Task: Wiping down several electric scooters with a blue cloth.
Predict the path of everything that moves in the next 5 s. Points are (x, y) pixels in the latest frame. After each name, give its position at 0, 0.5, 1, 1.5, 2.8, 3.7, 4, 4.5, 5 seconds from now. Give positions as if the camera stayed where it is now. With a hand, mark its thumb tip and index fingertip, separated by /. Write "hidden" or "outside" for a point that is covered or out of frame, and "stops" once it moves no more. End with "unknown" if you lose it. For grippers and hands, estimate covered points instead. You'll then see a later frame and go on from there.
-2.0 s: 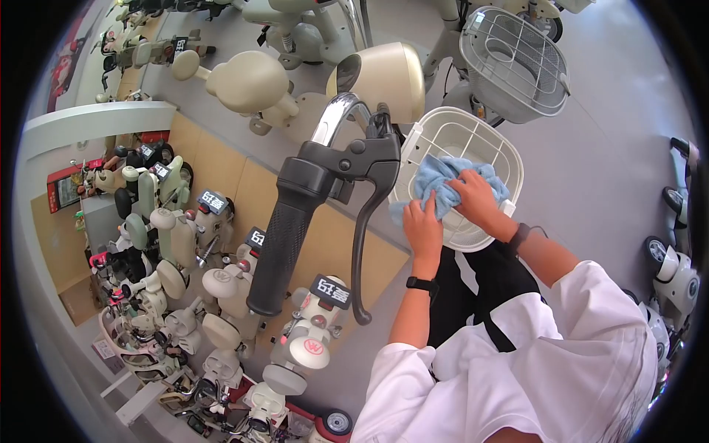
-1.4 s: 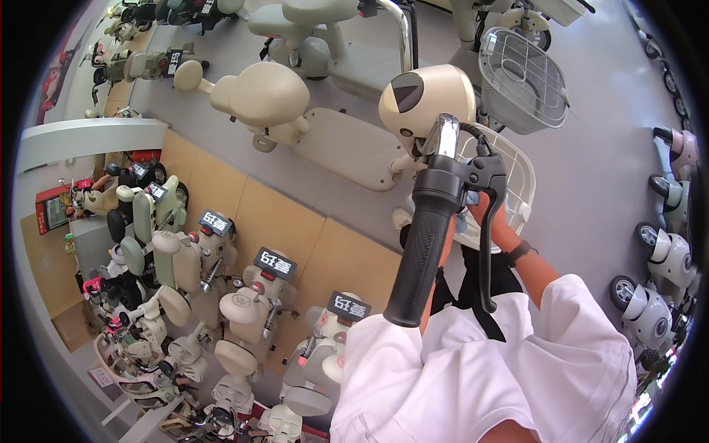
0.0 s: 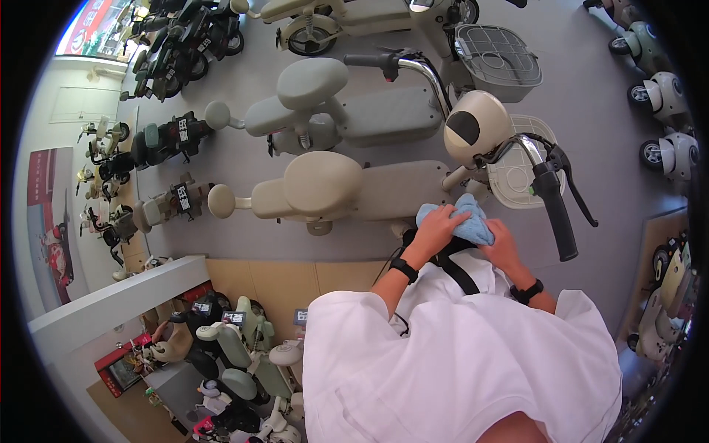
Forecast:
light blue cloth: (461, 220) (349, 191) (320, 181) (329, 163) (309, 190) (302, 179) (329, 170) (304, 188) (333, 175)
left hand: (449, 229)/(469, 214) (336, 206)/(346, 185) (312, 210)/(307, 194) (326, 168)/(321, 157) (308, 212)/(298, 202) (294, 195)/(285, 187) (330, 177)/(321, 166) (295, 207)/(288, 198) (340, 191)/(332, 177)
right hand: (478, 244)/(481, 222) (372, 211)/(364, 187) (322, 204)/(317, 178) (332, 177)/(334, 160) (310, 205)/(306, 191) (298, 190)/(294, 176) (333, 178)/(330, 160) (300, 200)/(299, 188) (343, 187)/(341, 167)

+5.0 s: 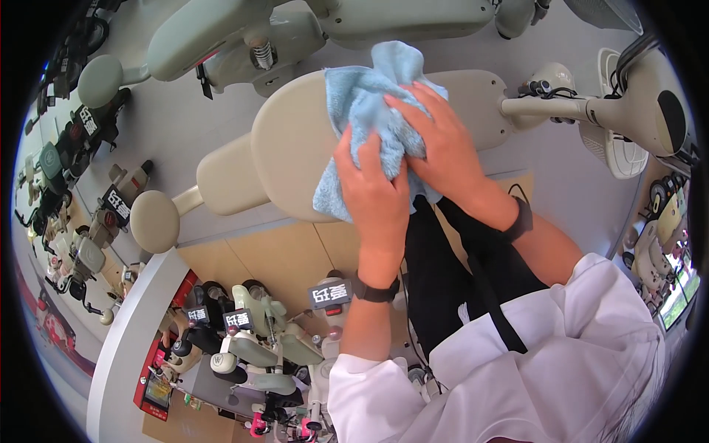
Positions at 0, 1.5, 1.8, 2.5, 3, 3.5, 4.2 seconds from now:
light blue cloth: (372, 124) (311, 128) (315, 125) (323, 130) (342, 163) (324, 133) (294, 117)
left hand: (393, 157)/(373, 132) (295, 154)/(289, 126) (312, 150)/(299, 120) (311, 132)/(293, 104) (322, 196)/(324, 169) (303, 154)/(300, 123) (266, 132)/(261, 95)
right hand: (398, 147)/(391, 103) (323, 135)/(300, 98) (334, 129)/(312, 92) (323, 122)/(307, 81) (347, 185)/(327, 148) (337, 139)/(312, 98) (300, 122)/(278, 80)

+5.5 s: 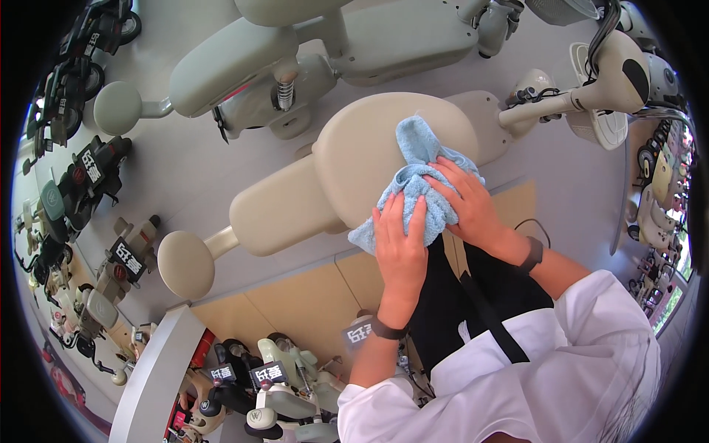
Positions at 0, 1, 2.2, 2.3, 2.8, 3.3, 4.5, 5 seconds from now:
light blue cloth: (419, 188) (442, 169) (438, 156) (433, 153) (418, 141) (489, 158) (433, 125) (460, 138)
left hand: (412, 223)/(421, 196) (438, 199)/(434, 175) (430, 164)/(417, 140) (426, 161)/(412, 137) (407, 137)/(387, 124) (495, 167)/(499, 150) (427, 144)/(428, 126) (448, 158)/(458, 138)
right hand: (434, 211)/(426, 176) (447, 188)/(443, 158) (434, 154)/(433, 120) (431, 151)/(428, 117) (414, 132)/(409, 102) (493, 165)/(492, 133) (438, 138)/(430, 115) (468, 149)/(460, 127)

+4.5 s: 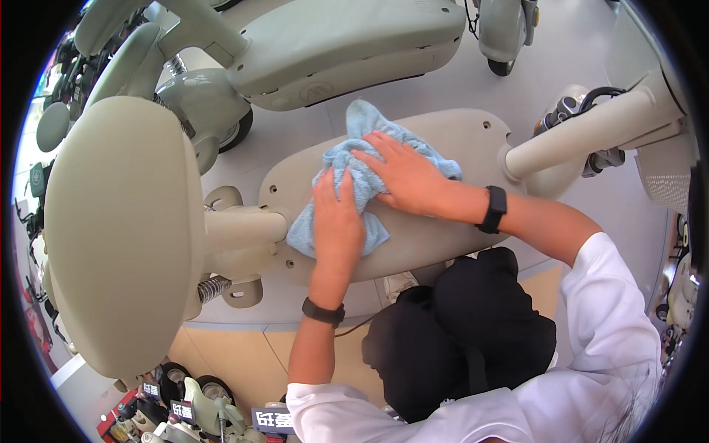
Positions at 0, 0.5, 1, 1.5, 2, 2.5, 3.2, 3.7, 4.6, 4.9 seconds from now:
light blue cloth: (363, 173) (409, 200) (324, 229) (405, 222) (382, 211) (411, 218) (402, 189) (387, 220) (441, 210) (355, 230)
left hand: (350, 208)/(347, 173) (382, 238)/(397, 200) (313, 263)/(315, 230) (380, 256)/(396, 224) (359, 237)/(372, 203) (387, 251)/(403, 218) (391, 216)/(400, 181) (370, 256)/(376, 218) (416, 241)/(438, 204) (339, 267)/(345, 231)
right hand: (377, 198)/(354, 155) (430, 222)/(407, 177) (358, 253)/(323, 214) (440, 248)/(405, 204) (417, 233)/(385, 190) (442, 243)/(412, 200) (438, 217)/(415, 169) (421, 242)/(388, 201) (468, 243)/(452, 196) (393, 256)/(361, 220)

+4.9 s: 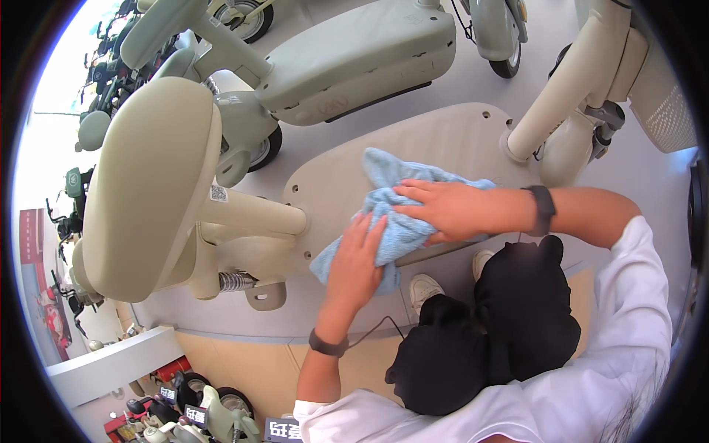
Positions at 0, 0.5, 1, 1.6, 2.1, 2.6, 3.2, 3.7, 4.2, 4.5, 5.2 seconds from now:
light blue cloth: (391, 217) (426, 173) (395, 236) (484, 200) (374, 224) (459, 177) (373, 225) (465, 186) (401, 226) (392, 205) (427, 180)
left hand: (376, 255)/(382, 216) (415, 202)/(415, 163) (377, 278)/(386, 239) (465, 235)/(483, 196) (367, 259)/(364, 220) (446, 204)/(451, 167) (359, 267)/(361, 227) (444, 216)/(458, 177) (381, 269)/(394, 226) (378, 239)/(381, 197) (418, 214)/(421, 168)
right hand: (428, 242)/(396, 207) (451, 193)/(427, 154) (438, 261)/(399, 232) (521, 229)/(495, 193) (417, 239)/(379, 213) (492, 201)/(464, 160) (407, 246)/(370, 221) (496, 209)/(470, 171) (438, 247)/(405, 220) (419, 226)/(392, 193) (455, 195)/(432, 159)

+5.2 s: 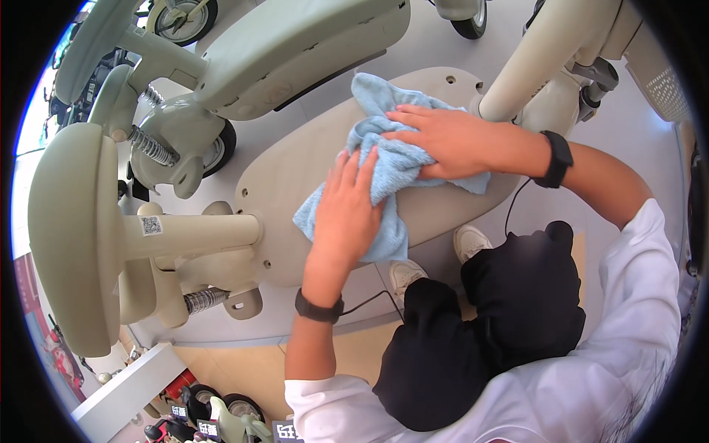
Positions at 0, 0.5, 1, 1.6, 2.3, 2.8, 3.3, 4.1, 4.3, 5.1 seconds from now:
light blue cloth: (385, 164) (402, 209) (395, 214) (401, 181) (394, 192) hidden hidden hidden (59, 263) (66, 239)
left hand: (380, 203)/(376, 152) (384, 263)/(395, 210) (377, 261)/(388, 216) (384, 225)/(385, 173) (351, 223)/(327, 182) (357, 241)/(333, 208) (376, 261)/(354, 231) unknown
right hand: (421, 177)/(389, 138) (442, 225)/(404, 189) (440, 240)/(403, 210) (440, 191)/(397, 154) (388, 228)/(359, 188) (398, 216)/(387, 194) (425, 224)/(417, 203) unknown

